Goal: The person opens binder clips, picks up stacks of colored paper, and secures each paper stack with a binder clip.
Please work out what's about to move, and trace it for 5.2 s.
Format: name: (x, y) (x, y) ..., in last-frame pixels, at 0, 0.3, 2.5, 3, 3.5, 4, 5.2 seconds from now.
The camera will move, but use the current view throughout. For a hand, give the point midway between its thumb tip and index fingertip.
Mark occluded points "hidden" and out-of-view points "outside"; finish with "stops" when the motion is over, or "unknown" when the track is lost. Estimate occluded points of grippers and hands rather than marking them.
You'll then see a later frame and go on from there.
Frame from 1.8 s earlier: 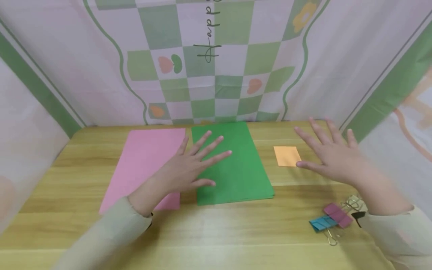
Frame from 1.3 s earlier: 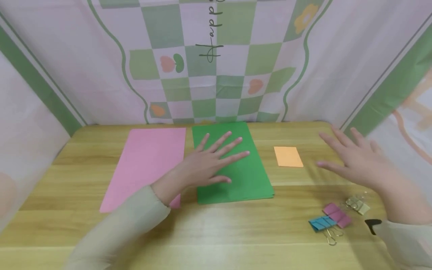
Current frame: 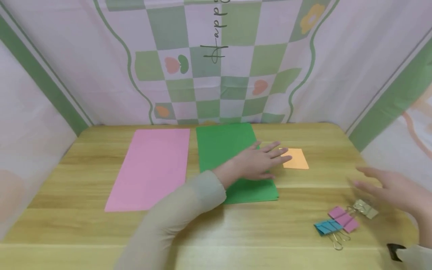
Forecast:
pale yellow binder clip: (365, 209) (365, 209) (365, 209) (365, 209) (371, 211) (367, 203) (351, 178)
right hand: (365, 175) (367, 178) (381, 200) (382, 198) (387, 206) (387, 201) (367, 178)

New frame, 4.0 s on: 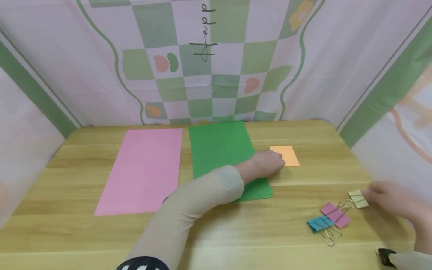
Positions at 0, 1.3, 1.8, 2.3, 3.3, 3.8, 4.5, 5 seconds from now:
pale yellow binder clip: (358, 199) (342, 175) (339, 169) (338, 167) (338, 167) (338, 168) stops
left hand: (285, 166) (287, 163) (286, 165) (284, 165) (290, 147) (289, 153) (287, 150) (279, 150)
right hand: (377, 196) (358, 174) (353, 172) (356, 172) (355, 172) (356, 173) stops

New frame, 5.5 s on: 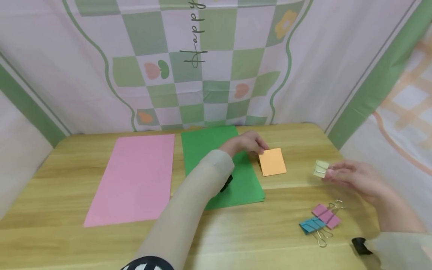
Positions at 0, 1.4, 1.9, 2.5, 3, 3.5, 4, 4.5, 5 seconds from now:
small orange paper stack: (272, 162) (272, 159) (273, 159) (275, 160) (276, 163) (276, 162) (278, 160) (285, 154) (291, 152)
pale yellow binder clip: (321, 170) (297, 160) (292, 160) (288, 160) (286, 161) (285, 160) (288, 157) (295, 152) (300, 149)
left hand: (274, 152) (274, 148) (276, 148) (278, 149) (279, 151) (279, 150) (276, 148) (262, 143) (250, 154)
right hand: (338, 172) (310, 162) (305, 162) (301, 159) (299, 160) (299, 159) (302, 155) (308, 151) (312, 150)

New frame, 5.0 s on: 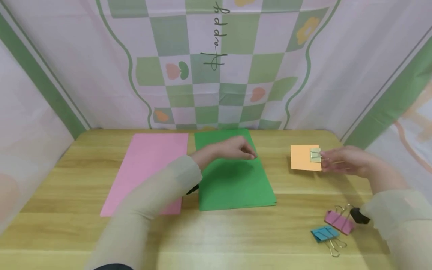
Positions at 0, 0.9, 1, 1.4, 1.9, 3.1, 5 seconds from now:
small orange paper stack: (306, 157) (301, 154) (300, 154) (299, 158) (299, 161) stops
pale yellow binder clip: (315, 155) (310, 151) (309, 151) (308, 155) (308, 158) stops
pink binder clip: (340, 222) (340, 222) (340, 222) (340, 222) (340, 222) (340, 222) (334, 207)
left hand: (264, 158) (226, 185) (226, 187) (228, 194) (227, 196) stops
right hand: (328, 157) (321, 151) (320, 151) (318, 155) (320, 160) (350, 176) (353, 199)

